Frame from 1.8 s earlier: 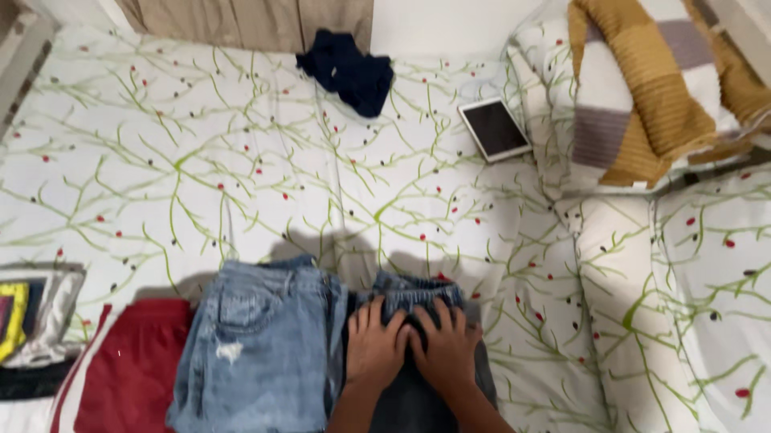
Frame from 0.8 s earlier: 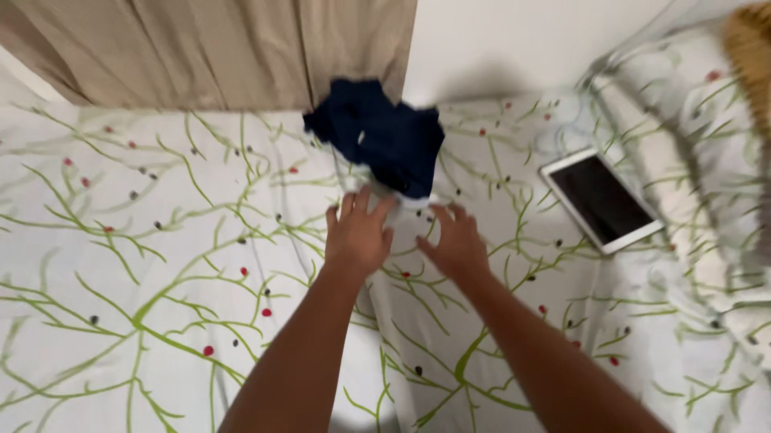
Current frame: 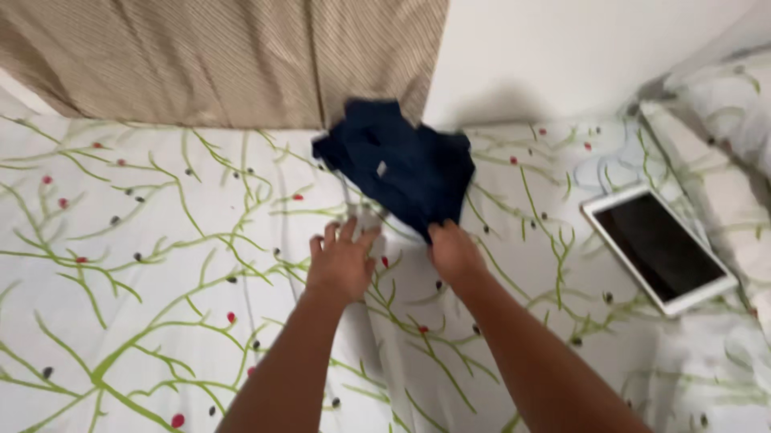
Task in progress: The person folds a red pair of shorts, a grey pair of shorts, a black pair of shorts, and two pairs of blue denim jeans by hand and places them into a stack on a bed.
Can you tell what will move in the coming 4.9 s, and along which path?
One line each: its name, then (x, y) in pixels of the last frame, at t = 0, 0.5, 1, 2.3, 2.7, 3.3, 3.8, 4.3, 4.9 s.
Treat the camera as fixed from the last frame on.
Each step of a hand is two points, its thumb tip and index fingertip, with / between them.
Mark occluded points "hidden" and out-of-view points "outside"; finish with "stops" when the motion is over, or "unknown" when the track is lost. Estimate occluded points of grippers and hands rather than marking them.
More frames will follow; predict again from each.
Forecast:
navy blue shorts: (398, 168) (398, 263) outside hidden hidden hidden hidden hidden hidden
left hand: (372, 268)/(378, 231) (396, 331)/(401, 307) outside unknown
right hand: (438, 251)/(436, 241) (456, 366)/(477, 363) outside outside unknown

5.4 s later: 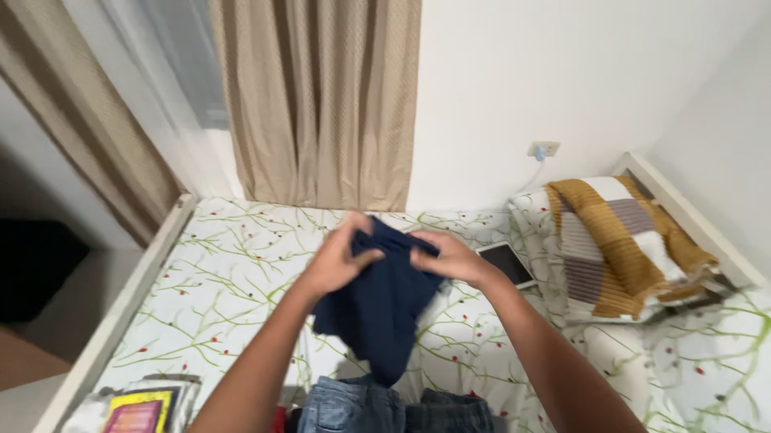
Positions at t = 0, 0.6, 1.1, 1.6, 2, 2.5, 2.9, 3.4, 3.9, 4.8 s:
navy blue shorts: (381, 295) (405, 321) (379, 350) (378, 343) (339, 413) outside (213, 417) outside stops
left hand: (381, 264)/(370, 242) (337, 286)/(346, 290) (360, 343)/(340, 277) (343, 352)/(330, 326) (294, 414)/(288, 391) (189, 426)/(214, 401) outside/(190, 418) outside outside outside
right hand: (408, 253)/(402, 235) (422, 235)/(408, 235) (422, 339)/(424, 270) (417, 336)/(406, 315) (374, 386)/(359, 360) (300, 405)/(270, 388) outside/(249, 417) outside outside outside

